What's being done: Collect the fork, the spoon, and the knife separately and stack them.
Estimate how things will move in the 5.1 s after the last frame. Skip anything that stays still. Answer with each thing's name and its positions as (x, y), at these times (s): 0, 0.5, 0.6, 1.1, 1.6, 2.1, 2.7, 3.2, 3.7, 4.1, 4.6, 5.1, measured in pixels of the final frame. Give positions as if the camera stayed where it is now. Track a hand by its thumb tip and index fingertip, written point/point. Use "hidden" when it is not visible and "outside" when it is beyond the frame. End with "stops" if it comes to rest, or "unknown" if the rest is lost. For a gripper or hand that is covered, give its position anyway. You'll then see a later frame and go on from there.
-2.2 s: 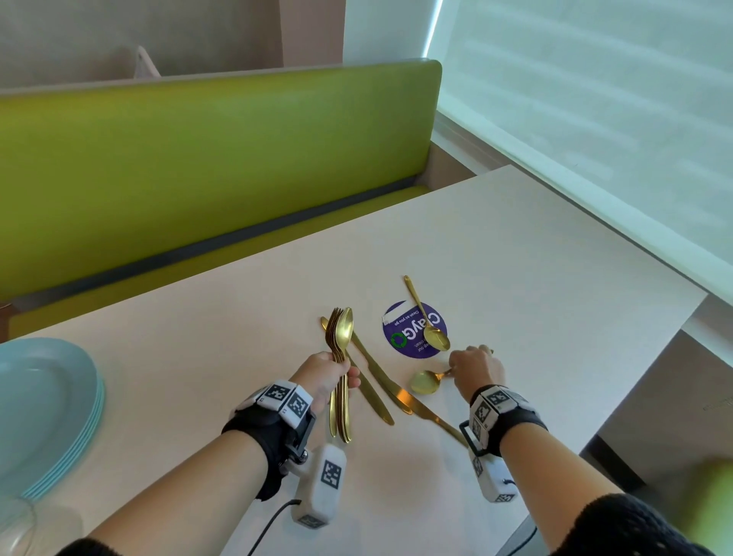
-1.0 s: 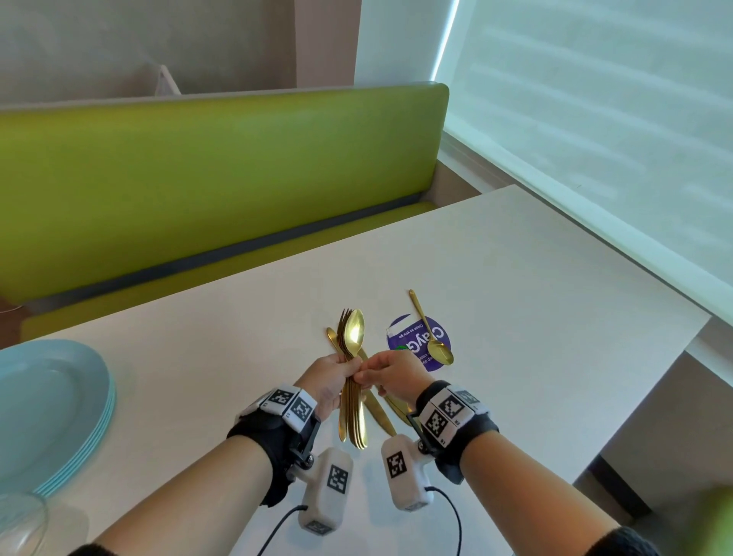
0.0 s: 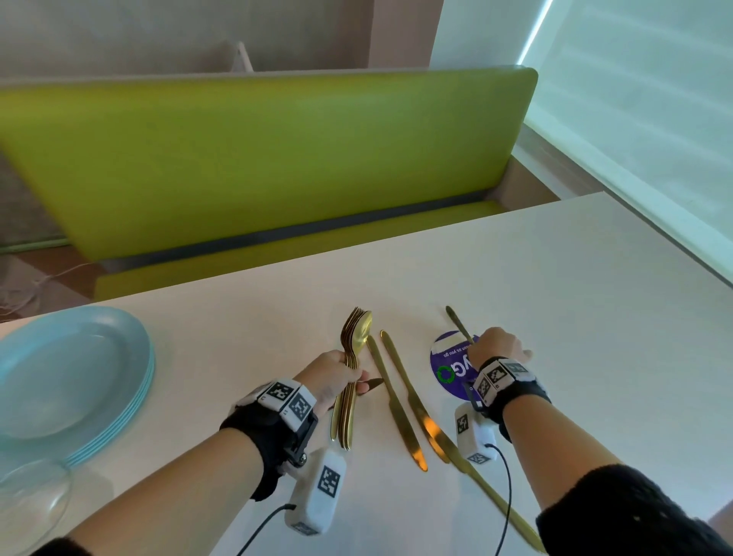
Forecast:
bunch of gold forks and spoons: (349, 374) (323, 431) (307, 492) outside outside outside outside outside hidden hidden hidden hidden
gold spoon: (468, 337) (379, 476) outside hidden hidden hidden hidden hidden hidden hidden hidden hidden
gold knife: (487, 490) (487, 490) (487, 490) (487, 490) (487, 490) (487, 490) (487, 490) (487, 490) (487, 490) (485, 491) (479, 470) (412, 400)
left hand: (357, 373)/(362, 368) (337, 451)/(340, 428) (333, 517)/(335, 491) outside outside outside outside outside outside (343, 444)/(341, 444) (362, 408)/(362, 406) (400, 416)/(393, 391)
right hand: (481, 346)/(482, 349) (419, 466)/(409, 463) (386, 529)/(374, 534) outside outside outside outside outside outside (492, 503)/(494, 490) (492, 480)/(498, 471) (410, 411)/(408, 422)

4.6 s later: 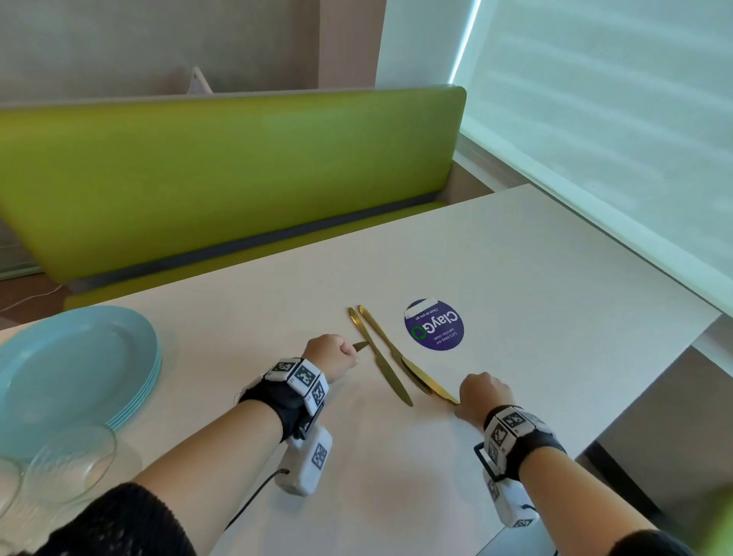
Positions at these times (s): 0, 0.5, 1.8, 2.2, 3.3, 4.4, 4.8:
gold knife: (454, 401) (394, 346) (321, 335) (308, 319) (309, 340) (287, 318) (312, 333)
gold knife: (392, 349) (392, 349) (390, 335) (399, 330) (318, 332) hidden hidden
gold knife: (379, 357) (379, 357) (379, 357) (379, 357) (379, 357) (378, 330) (338, 338)
left hand: (355, 357)/(355, 356) (387, 355)/(378, 342) (319, 333)/(330, 340) (306, 323)/(317, 320) (312, 345)/(318, 352) (287, 322)/(299, 324) (307, 344)/(316, 349)
right hand: (464, 403)/(468, 397) (395, 354)/(394, 361) (402, 335)/(403, 340) (399, 327)/(402, 325) (376, 322)/(377, 322) (382, 341)/(384, 335) (341, 365)/(338, 363)

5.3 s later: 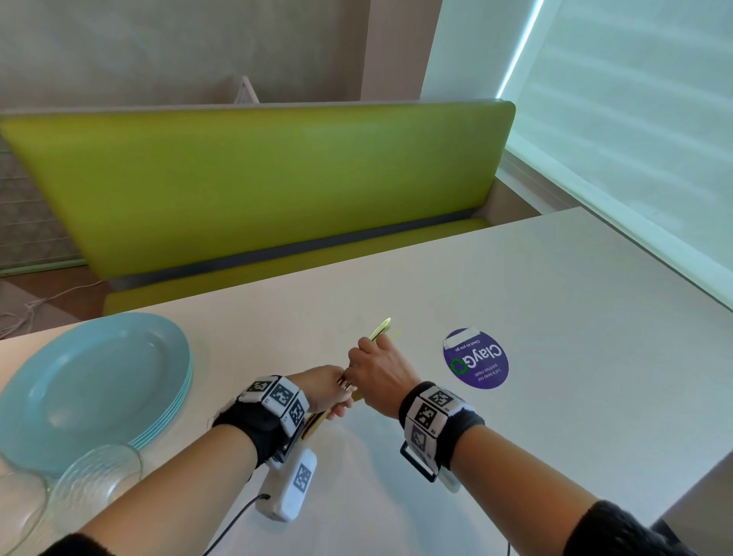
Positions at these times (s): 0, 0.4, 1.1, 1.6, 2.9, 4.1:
gold knife: (345, 378) (319, 362) (315, 364) (326, 374) outside outside
gold knife: (349, 401) (345, 404) (352, 398) (363, 393) hidden hidden
left hand: (348, 387)/(354, 397) (319, 369)/(329, 369) (312, 373)/(323, 372) (330, 383)/(337, 382) outside outside
right hand: (372, 404)/(367, 400) (337, 405)/(353, 402) (363, 405)/(363, 401) (364, 386)/(363, 402) outside outside

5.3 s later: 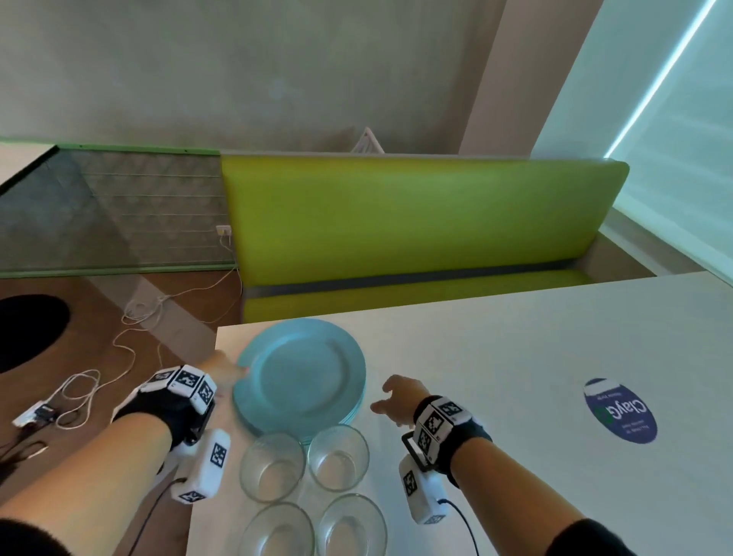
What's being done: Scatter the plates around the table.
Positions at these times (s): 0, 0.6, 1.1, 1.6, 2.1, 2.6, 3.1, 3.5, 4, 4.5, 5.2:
light blue plate: (300, 376) (301, 375) (374, 327) (570, 427) (696, 497) (649, 548) outside outside outside stops
light blue plate: hidden hidden hidden hidden (553, 434) (462, 370) (464, 392) (475, 402) (522, 423) (675, 478) outside
left hand: (246, 376)/(230, 377) (238, 389)/(238, 373) (304, 325)/(308, 316) (482, 393)/(493, 410) (518, 394)/(485, 401) (415, 354)/(383, 366) (412, 367)/(382, 376) (422, 374)/(396, 380) (462, 385)/(437, 391) (609, 406)/(598, 431) (618, 357)/(593, 368)
right hand: (372, 404)/(386, 392) (351, 397)/(366, 365) (438, 369)/(445, 338) (679, 508)/(682, 489) outside outside outside outside outside outside outside

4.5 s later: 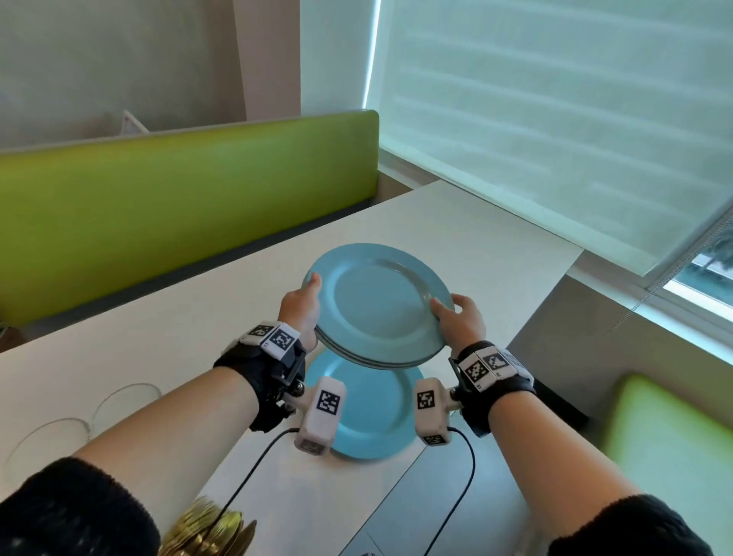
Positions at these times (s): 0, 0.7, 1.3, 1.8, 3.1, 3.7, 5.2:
light blue plate: (378, 302) (447, 276) (469, 308) (464, 307) stops
light blue plate: hidden (376, 268) (348, 263) (361, 264) (320, 299) (266, 298) (264, 292)
light blue plate: hidden hidden hidden hidden (197, 274) (171, 274) (369, 243)
left hand: (319, 270)/(327, 292) (346, 243)/(342, 259) (314, 244)/(307, 262) (330, 241)/(326, 260) (129, 267)/(141, 288) (91, 271)/(111, 287) (270, 241)/(273, 249)
right hand: (429, 299)/(440, 301) (496, 272)/(492, 285) (495, 316)/(492, 329) (479, 311)/(490, 328) (356, 290)/(357, 292) (290, 302)/(301, 303) (394, 250)/(392, 256)

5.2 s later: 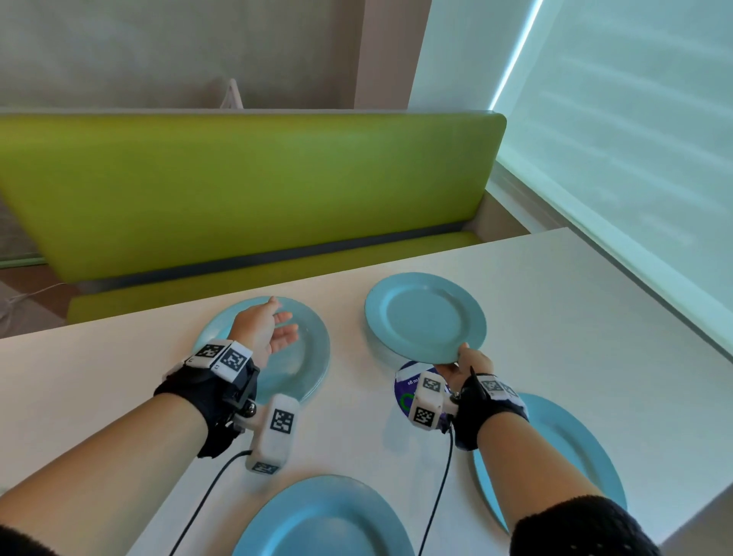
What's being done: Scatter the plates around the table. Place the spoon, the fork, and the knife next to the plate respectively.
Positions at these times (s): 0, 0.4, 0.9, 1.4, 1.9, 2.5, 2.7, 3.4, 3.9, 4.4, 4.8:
bunch of gold forks and spoons: hidden hidden hidden hidden outside outside outside outside outside outside (327, 543)
gold spoon: hidden hidden hidden hidden hidden hidden hidden hidden hidden outside (443, 552)
left hand: (275, 298)/(283, 304) (290, 303)/(293, 305) (287, 314)/(290, 316) (262, 356)/(267, 356) outside outside outside outside outside (320, 555)/outside (340, 541)/(342, 535)
right hand: (457, 345)/(453, 347) (454, 333)/(449, 351) (444, 327)/(454, 343) (433, 400)/(442, 390) outside outside outside outside outside outside (435, 555)/(439, 553)

